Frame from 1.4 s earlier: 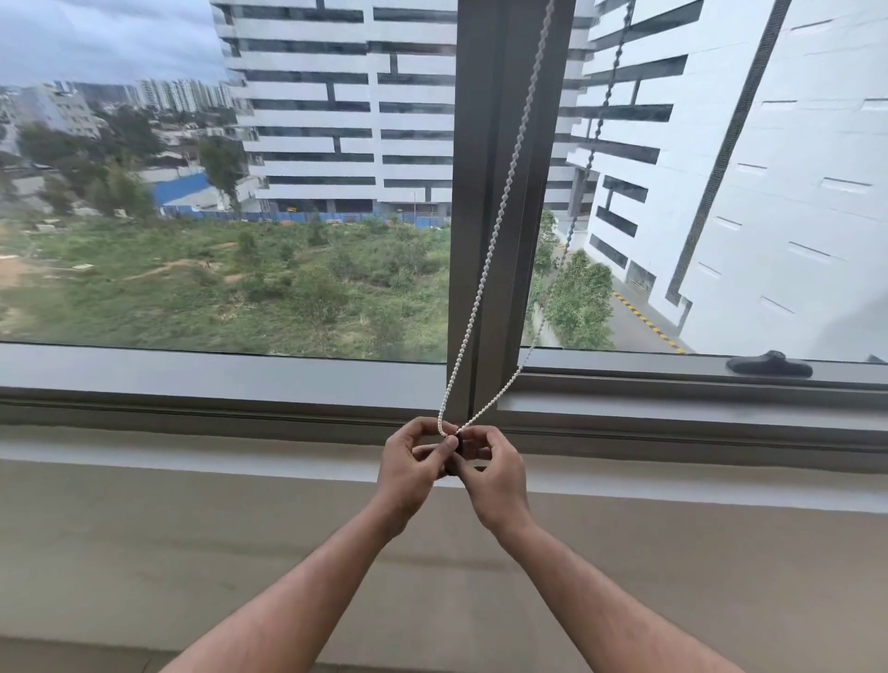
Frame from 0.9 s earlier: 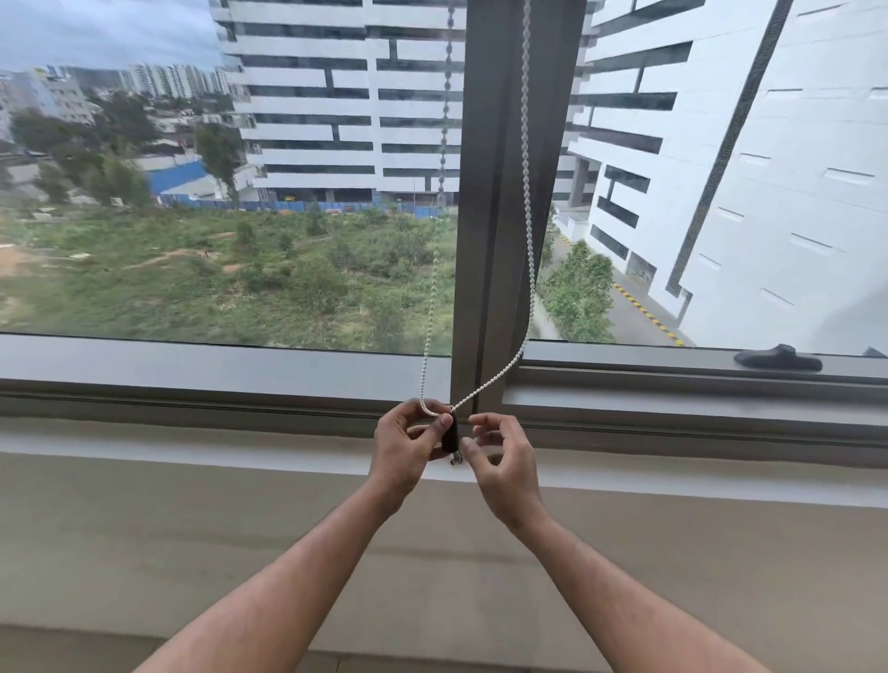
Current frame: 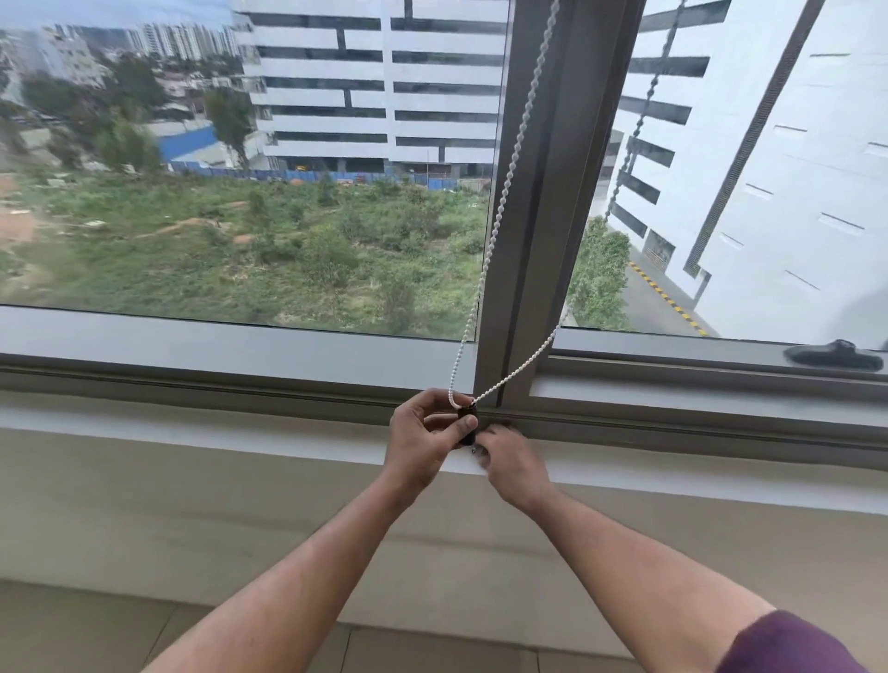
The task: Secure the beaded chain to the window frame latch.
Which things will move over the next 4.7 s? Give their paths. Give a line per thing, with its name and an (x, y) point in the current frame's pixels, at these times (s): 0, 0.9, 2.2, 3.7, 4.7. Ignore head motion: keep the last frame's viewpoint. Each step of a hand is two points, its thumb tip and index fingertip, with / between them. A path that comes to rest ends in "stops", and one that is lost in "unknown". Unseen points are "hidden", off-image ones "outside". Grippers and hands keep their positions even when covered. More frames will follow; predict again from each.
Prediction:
white beaded chain: (488, 250) (519, 242) (491, 238) (513, 231) (530, 252)
small black chain holder: (468, 426) (489, 438) (495, 445) (490, 433) (498, 440)
small round metal clip: (479, 451) (525, 426) (528, 410) (504, 403) (502, 417)
left hand: (472, 424)/(467, 411) (496, 436)/(492, 424) (503, 441)/(501, 428) (499, 433)/(467, 401) (507, 434)/(490, 409)
right hand: (482, 449)/(474, 448) (513, 437)/(523, 410) (539, 410)/(525, 391) (504, 406)/(488, 390) (503, 423)/(524, 407)

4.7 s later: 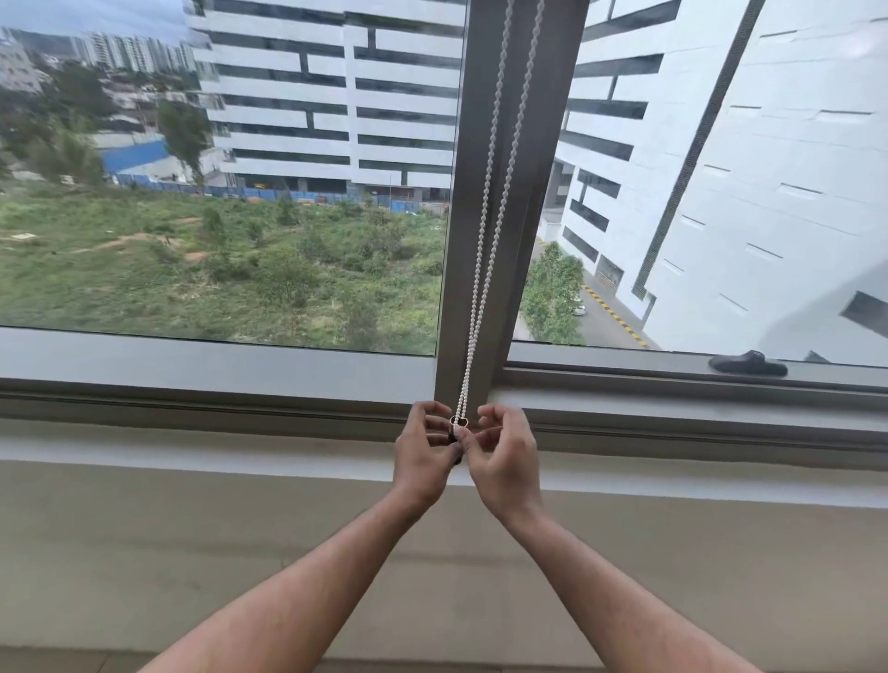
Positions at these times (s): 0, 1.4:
white beaded chain: (483, 271) (508, 259)
left hand: (465, 441)/(448, 418) (462, 459)/(464, 424)
right hand: (460, 431)/(480, 415) (475, 441)/(474, 419)

